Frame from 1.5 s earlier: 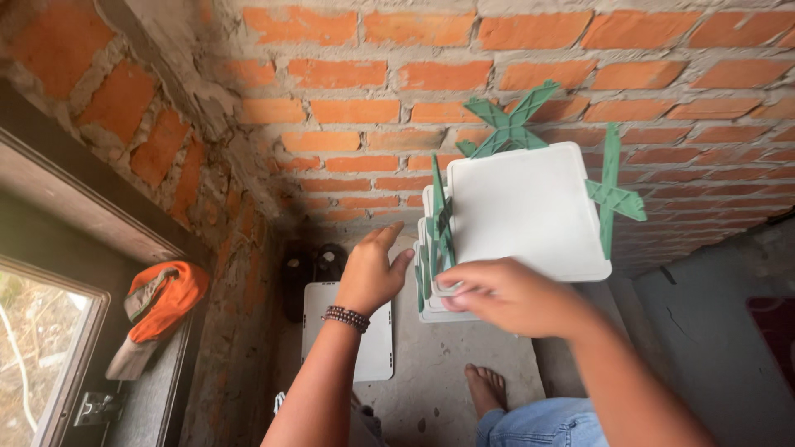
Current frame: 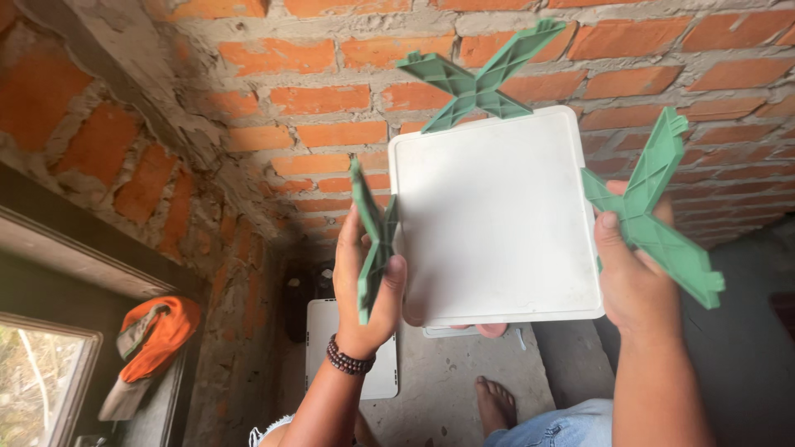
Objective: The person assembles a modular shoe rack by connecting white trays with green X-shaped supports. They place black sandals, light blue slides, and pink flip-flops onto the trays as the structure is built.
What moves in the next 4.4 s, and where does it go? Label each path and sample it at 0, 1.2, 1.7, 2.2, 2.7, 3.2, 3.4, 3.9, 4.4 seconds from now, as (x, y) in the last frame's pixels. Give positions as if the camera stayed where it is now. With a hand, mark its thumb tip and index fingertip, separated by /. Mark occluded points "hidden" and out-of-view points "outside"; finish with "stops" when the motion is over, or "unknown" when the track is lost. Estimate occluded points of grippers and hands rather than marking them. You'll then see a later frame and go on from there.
white square tray: (494, 217) (399, 257) (312, 264) (243, 242) (326, 220) (365, 233) (375, 232) (372, 229) (363, 227)
green X-shaped support: (375, 242) (325, 303) (262, 371) (286, 326) (368, 325) (425, 320) (417, 325) (428, 330) (435, 329)
green X-shaped support: (477, 89) (370, 125) (267, 170) (187, 147) (245, 150) (320, 153) (319, 155) (328, 153) (328, 150)
green X-shaped support: (636, 217) (520, 222) (435, 233) (331, 168) (393, 139) (432, 158) (446, 158) stops
left hand: (400, 258)/(354, 205) (277, 251)/(296, 230) (211, 253)/(232, 255) (153, 267)/(171, 254) (251, 267)/(260, 244) (290, 278)/(327, 246) (287, 276)/(336, 246) (287, 277)/(334, 246) (280, 274)/(326, 244)
right hand: (600, 216)/(613, 187) (488, 240)/(499, 197) (427, 271)/(434, 223) (434, 278)/(423, 256) (368, 355)/(367, 309) (363, 332)/(364, 307) (362, 332)/(359, 311) (371, 333)/(366, 312) (371, 334)/(361, 317)

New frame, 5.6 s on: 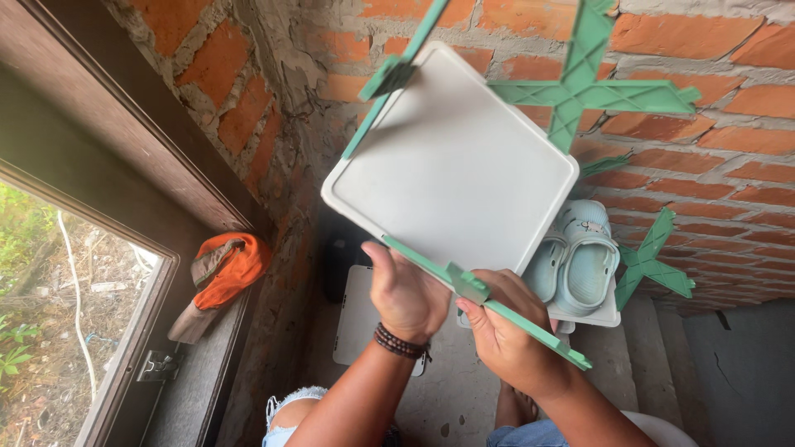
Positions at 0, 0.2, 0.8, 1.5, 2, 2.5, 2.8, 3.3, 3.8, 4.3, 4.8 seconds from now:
white square tray: (450, 171) (476, 170) (487, 182) (513, 197) (513, 206) (513, 211) (513, 212) (515, 211) (519, 210) (494, 203) (485, 209)
green X-shaped support: (470, 288) (487, 277) (506, 283) (519, 287) (524, 286) (529, 286) (530, 285) (533, 285) (537, 287) (544, 274) (552, 279)
green X-shaped support: (394, 75) (439, 53) (499, 71) (539, 81) (541, 85) (544, 92) (547, 93) (551, 93) (565, 93) (534, 88) (511, 95)
green X-shaped support: (574, 94) (610, 104) (623, 151) (659, 185) (657, 190) (655, 196) (655, 198) (658, 202) (665, 211) (606, 186) (598, 182)
left hand: (364, 245)/(424, 207) (417, 256)/(462, 228) (475, 263)/(478, 247) (486, 270)/(493, 253) (492, 274)/(499, 258) (494, 279)/(501, 260) (494, 281)/(502, 263) (494, 282)/(503, 266) (493, 284)/(503, 273) (488, 262)/(492, 246) (489, 271)/(495, 249)
right hand: (459, 299)/(465, 286) (470, 294)/(478, 285) (470, 299)/(477, 292) (479, 304)/(485, 308) (487, 305)/(489, 304) (489, 305)/(494, 308) (491, 304)/(495, 307) (491, 304)/(496, 310) (491, 306)/(502, 317) (492, 287)/(506, 308) (499, 283)/(502, 305)

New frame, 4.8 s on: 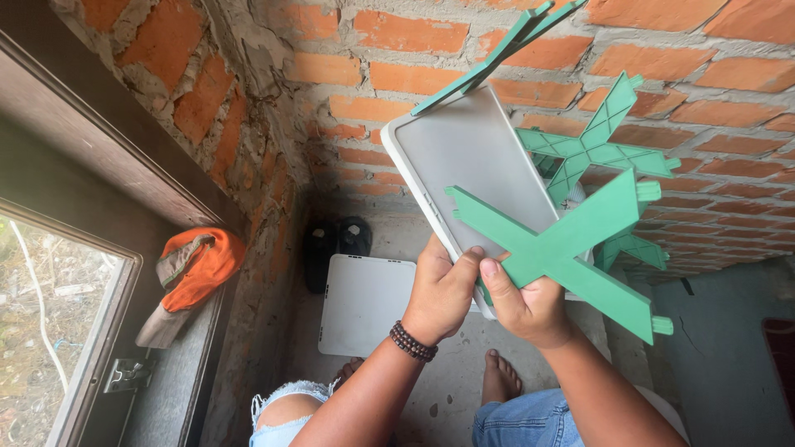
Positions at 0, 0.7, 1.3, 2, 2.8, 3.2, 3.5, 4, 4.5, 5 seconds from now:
white square tray: (470, 186) (488, 179) (503, 177) (533, 175) (512, 175) (535, 175) (493, 199) (469, 209) (480, 213) (346, 141)
green X-shaped support: (540, 255) (563, 252) (607, 223) (639, 219) (607, 220) (605, 221) (560, 256) (516, 299) (610, 290) (585, 271)
green X-shaped support: (491, 62) (525, 51) (589, 47) (640, 68) (609, 51) (634, 68) (546, 68) (479, 87) (491, 93) (292, 39)
green X-shaped support: (584, 151) (613, 152) (612, 177) (649, 215) (647, 198) (658, 213) (623, 176) (594, 158) (621, 166) (477, 75)
left hand: (476, 250)/(481, 228) (483, 252)/(483, 231) (510, 308)/(501, 222) (489, 295)/(496, 226) (480, 286)/(486, 220) (491, 286)/(484, 222) (438, 249)/(457, 203) (393, 214)/(422, 205) (402, 213)/(428, 202) (277, 183)/(296, 160)
right hand: (487, 262)/(491, 285) (488, 265)/(494, 286) (503, 247)/(499, 269) (494, 263)/(513, 293) (522, 246)/(513, 246) (522, 242)/(508, 240) (494, 272)/(495, 277) (463, 282)/(467, 285) (532, 279)/(526, 283) (534, 310)/(527, 298)

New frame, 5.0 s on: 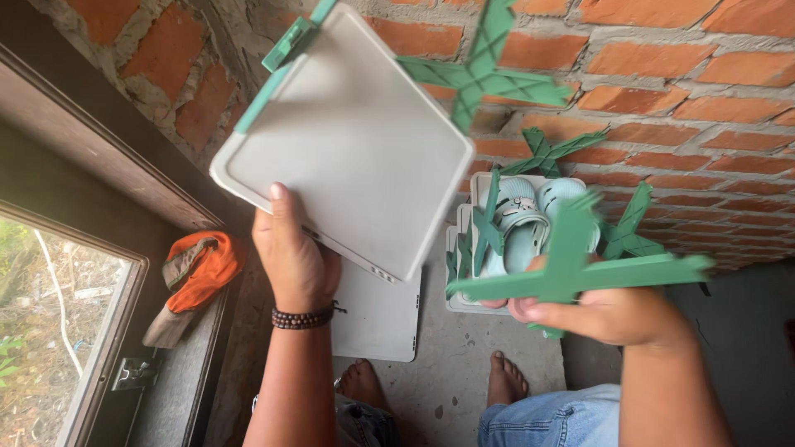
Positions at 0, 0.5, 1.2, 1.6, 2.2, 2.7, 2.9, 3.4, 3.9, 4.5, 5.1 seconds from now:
white square tray: (345, 147) (299, 154) (322, 153) (317, 170) (359, 185) (454, 234) (459, 235) (471, 292) (488, 271) (491, 197) (505, 211)
green X-shaped support: (569, 276) (376, 294) (381, 283) (383, 310) stops
green X-shaped support: (292, 47) (282, 48) (257, 60) (241, 120) (291, 91) (431, 122) (430, 124) (399, 290) (402, 255) (492, 284) (534, 306)
green X-shaped support: (475, 81) (409, 85) (413, 77) (412, 101) (469, 122) (591, 217) (595, 211) (587, 242) (596, 185) (564, 85) (610, 123)
left hand: (277, 188)/(296, 166) (250, 192)/(271, 171) (244, 186)/(273, 165) (237, 201)/(266, 174) (254, 197)/(294, 174) (355, 210)/(391, 204) (347, 202)/(366, 191) (392, 248)/(414, 255) (407, 244)/(421, 229) (451, 256)/(447, 237) (474, 271)/(458, 235)
right hand: (533, 315)/(526, 302) (401, 320)/(403, 315) (409, 311)/(407, 300) (409, 305)/(406, 292) (528, 232)/(527, 217) (548, 217)/(549, 200) (556, 213)/(555, 199) (545, 240)/(542, 225) (564, 212)/(591, 195) (446, 326)/(461, 302) (471, 307)/(460, 303)

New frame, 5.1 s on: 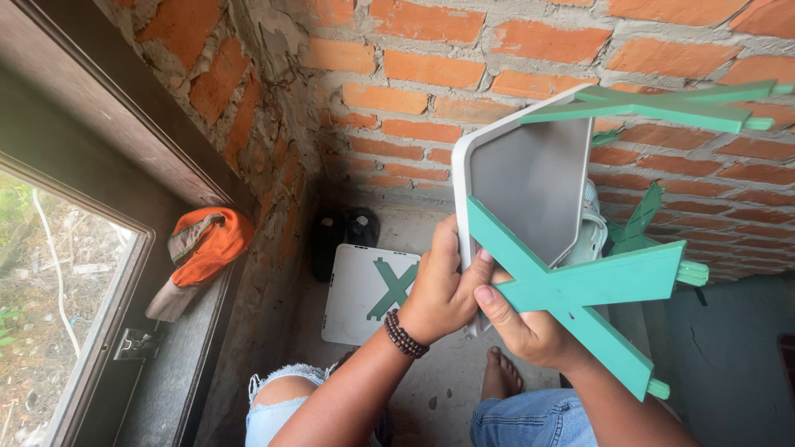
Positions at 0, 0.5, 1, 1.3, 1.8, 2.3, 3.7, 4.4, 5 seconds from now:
white square tray: (524, 192) (517, 186) (502, 204) (505, 205) (501, 207) (504, 214) (515, 206) (511, 214) (506, 207)
green X-shaped support: (549, 289) (545, 287) (543, 267) (550, 264) (553, 259) (582, 264) (551, 298) (570, 286) (577, 273)
green X-shaped support: (640, 104) (635, 102) (588, 103) (593, 102) (587, 104) (588, 100) (537, 81) (525, 109) (518, 112)
left hand: (489, 253)/(474, 216) (484, 248)/(470, 217) (477, 238)/(464, 227) (482, 243)/(469, 230) (484, 244)/(471, 229) (490, 254)/(480, 229) (426, 203)/(454, 214) (501, 279)/(469, 196) (494, 263)/(468, 195)
right hand: (485, 287)/(473, 284) (482, 284)/(480, 292) (494, 269)/(483, 259) (500, 271)/(491, 258) (509, 273)/(514, 275) (542, 262)/(522, 263) (503, 281)/(486, 264) (524, 270)/(512, 255) (529, 256)/(516, 249)

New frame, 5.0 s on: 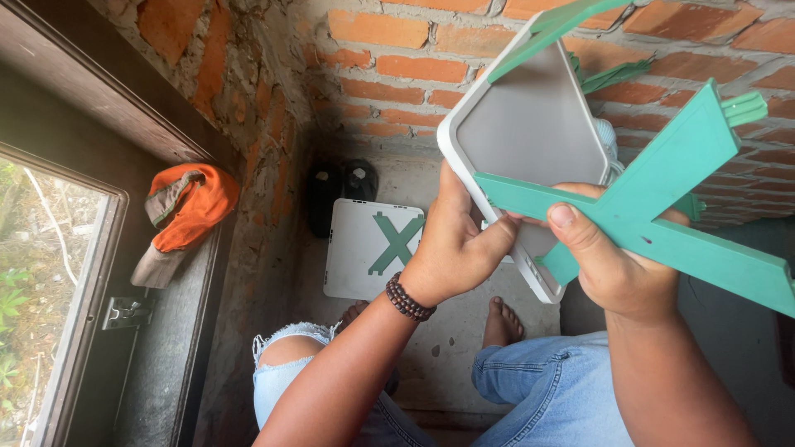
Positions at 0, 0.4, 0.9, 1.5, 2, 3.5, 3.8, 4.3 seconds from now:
white square tray: (528, 149) (539, 147) (533, 146) (529, 144) (495, 123) (310, 90) (308, 93) (399, 85)
green X-shaped support: (615, 221) (597, 221) (576, 220) (568, 226) (776, 209) (400, 246) (393, 253) (393, 253)
green X-shaped support: (547, 27) (552, 25) (566, 28) (560, 23) outside hidden hidden outside
left hand: (511, 216)/(482, 139) (501, 207)/(425, 120) (496, 197)/(471, 153) (493, 197)/(467, 149) (430, 178)/(396, 123) (277, 141)/(199, 99) (269, 145)/(193, 98) (319, 159)/(262, 93)
right hand: (557, 204)/(541, 197) (539, 201)/(531, 185) (528, 198)/(514, 180) (522, 204)/(507, 183) (708, 183)/(669, 167) (410, 263)/(418, 256) (422, 259)/(427, 253) (525, 192)/(510, 142)

